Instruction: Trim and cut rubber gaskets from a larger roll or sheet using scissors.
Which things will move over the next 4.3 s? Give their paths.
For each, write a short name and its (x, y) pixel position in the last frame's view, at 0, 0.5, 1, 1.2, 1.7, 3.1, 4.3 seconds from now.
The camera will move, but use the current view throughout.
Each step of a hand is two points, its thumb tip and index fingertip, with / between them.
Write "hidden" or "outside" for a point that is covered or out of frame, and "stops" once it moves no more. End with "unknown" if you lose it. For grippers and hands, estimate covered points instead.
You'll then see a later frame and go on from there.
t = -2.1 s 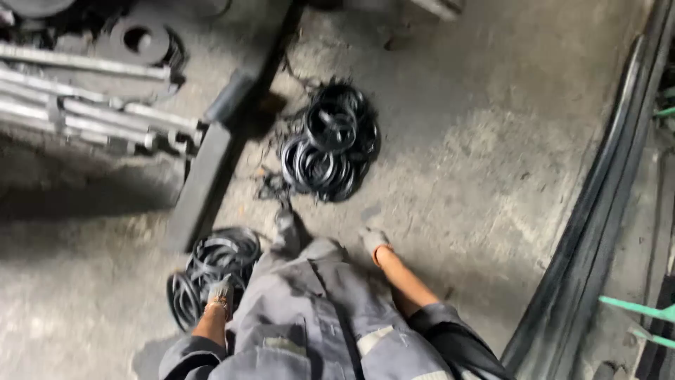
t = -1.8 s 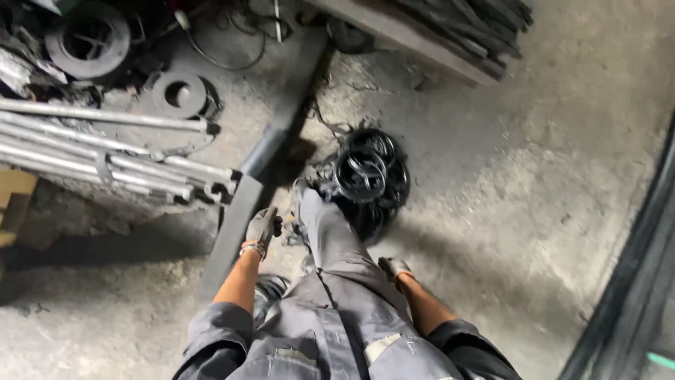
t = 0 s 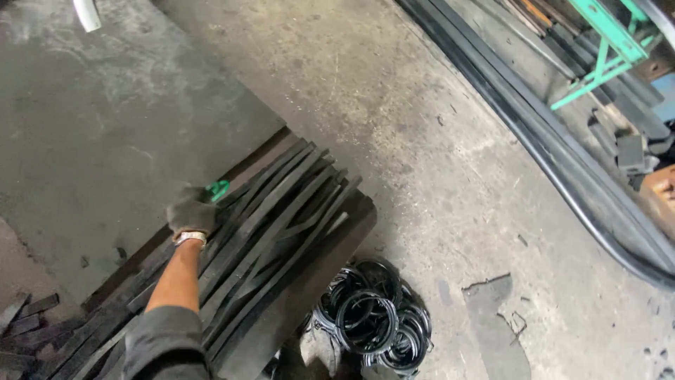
green-handled scissors: (216, 191) (411, 227) (371, 235) (402, 196) (492, 184) (572, 94) (530, 131)
black rubber ring gasket: (366, 321) (366, 321) (366, 321) (366, 321) (366, 321) (426, 120) (508, 123)
left hand: (211, 202)/(209, 200) (396, 228)/(400, 231) (386, 239)/(381, 234) (374, 281)/(370, 284) (414, 238)/(413, 232) (441, 151)/(434, 148) (520, 94)/(496, 104)

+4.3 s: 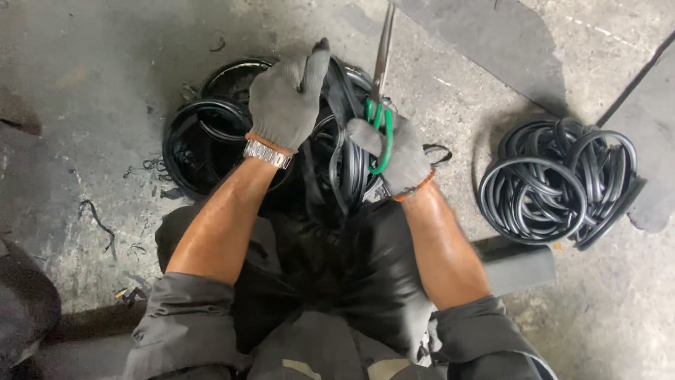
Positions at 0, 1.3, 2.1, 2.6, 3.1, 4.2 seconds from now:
green-handled scissors: (377, 102) (606, 133) (465, 129) (376, 129) (386, 124) (563, 106)
black rubber ring gasket: (337, 137) (454, 150) (353, 125) (323, 138) (311, 139) (411, 98)
left hand: (329, 57)/(311, 82) (161, 83)/(154, 61) (328, 69)/(321, 48) (327, 114)/(345, 97) (322, 108)/(319, 106) (353, 100)/(347, 117)
right hand: (351, 128)/(357, 119) (509, 141)/(481, 139) (447, 138)/(415, 136) (351, 173)/(359, 145) (362, 171)/(369, 137) (482, 105)/(483, 86)

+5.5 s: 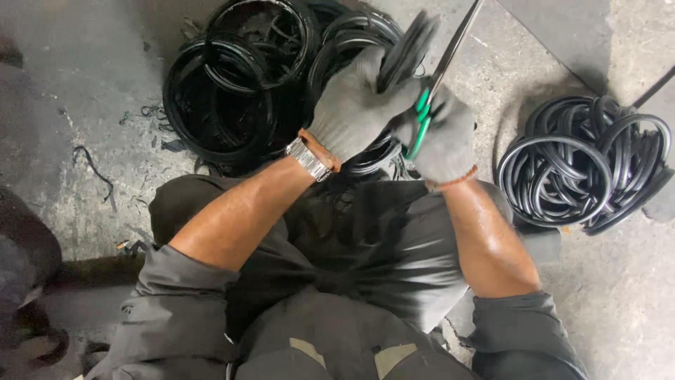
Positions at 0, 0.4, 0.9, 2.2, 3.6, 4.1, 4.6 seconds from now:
green-handled scissors: (430, 90) (492, 59) (543, 97) (417, 85) (526, 60) (465, 80) (490, 70)
black rubber ring gasket: (392, 79) (358, 86) (333, 37) (389, 81) (401, 94) (370, 88) (400, 80)
left hand: (421, 80)/(408, 58) (364, 42)/(347, 69) outside/(248, 0) (403, 109)/(367, 101) (353, 85)/(350, 68) (337, 83)/(336, 69) (361, 104)/(361, 96)
right hand: (393, 121)/(403, 111) (470, 57)/(470, 71) (537, 85)/(537, 87) (407, 95)/(414, 85) (498, 51)/(497, 61) (433, 102)/(438, 91) (462, 63)/(479, 75)

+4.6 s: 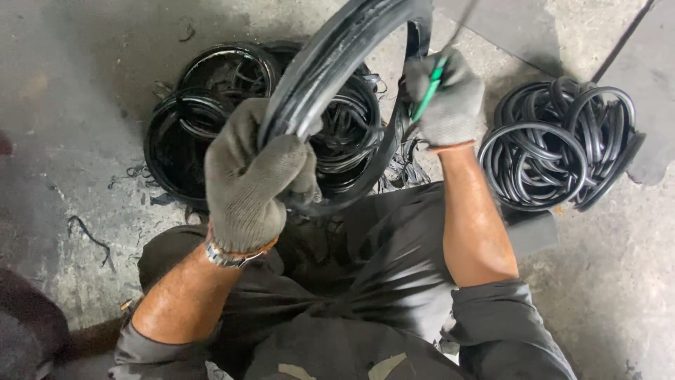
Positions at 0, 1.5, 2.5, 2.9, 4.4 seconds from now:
green-handled scissors: (438, 72) (379, 86) (307, 171) (311, 169) (302, 157)
black rubber ring gasket: (346, 100) (244, 95) (187, 116) (188, 114) (214, 105)
left hand: (293, 138)/(297, 128) (210, 68)/(277, 73) (107, 90)/(171, 53) (109, 87)/(175, 56) (184, 89)/(220, 70)
right hand: (410, 70)/(429, 77) (380, 115)/(389, 95) (311, 198)/(325, 166) (309, 197)/(329, 160) (305, 187)/(325, 157)

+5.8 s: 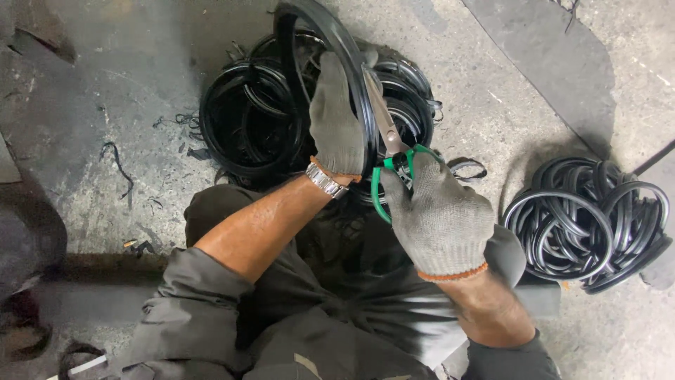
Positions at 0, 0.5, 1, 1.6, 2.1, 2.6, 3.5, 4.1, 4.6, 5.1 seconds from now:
green-handled scissors: (393, 145) (465, 125) (400, 149) (382, 158) (380, 152) (378, 148) (416, 143) (382, 152) (388, 151) (389, 146)
black rubber ring gasket: (330, 84) (383, 108) (340, 81) (319, 75) (313, 73) (310, 71) (348, 82) (315, 73) stops
left hand: (337, 89)/(355, 63) (398, 91)/(406, 64) (309, 37)/(341, 23) (275, 28)/(315, 21) (283, 37)/(320, 31) (296, 60)/(331, 46) (319, 30)/(369, 34) (274, 12)/(320, 28) (298, 46)/(338, 41) (311, 51)/(345, 37)
right hand: (379, 171)/(416, 164) (460, 143)/(481, 137) (394, 176)/(411, 161) (373, 187)/(401, 167) (369, 176)/(405, 156) (369, 177)/(403, 165) (415, 166)/(438, 146) (374, 179)/(403, 158) (378, 174)/(406, 159) (376, 172)/(411, 155)

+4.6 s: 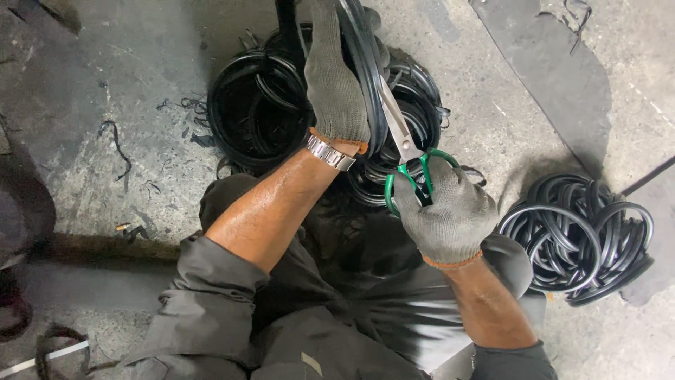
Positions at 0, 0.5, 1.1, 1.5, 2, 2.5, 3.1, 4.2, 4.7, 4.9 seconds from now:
green-handled scissors: (407, 149) (408, 144) (435, 119) (469, 133) (433, 106) (403, 129) (385, 152) (431, 125) (415, 161) (429, 151)
black rubber ring gasket: (340, 63) (337, 63) (371, 82) (398, 115) (371, 100) (334, 67) (301, 59) (343, 66) (343, 64) (354, 73)
left hand: (325, 34)/(365, 34) (338, 41)/(371, 30) (396, 72)/(392, 69) (419, 98)/(420, 81) (363, 34)/(392, 60) (282, 14)/(335, 1) (252, 6)/(299, 5) (341, 32)/(373, 23) (334, 41)/(368, 17) (357, 34)/(381, 23)
right hand: (395, 171)/(424, 158) (393, 169)/(429, 155) (429, 142)/(447, 129) (478, 125)/(492, 127) (431, 137)/(441, 124) (402, 159)/(420, 135) (381, 179)/(398, 161) (417, 156)/(431, 146) (407, 188)/(437, 168) (415, 178)/(447, 162)

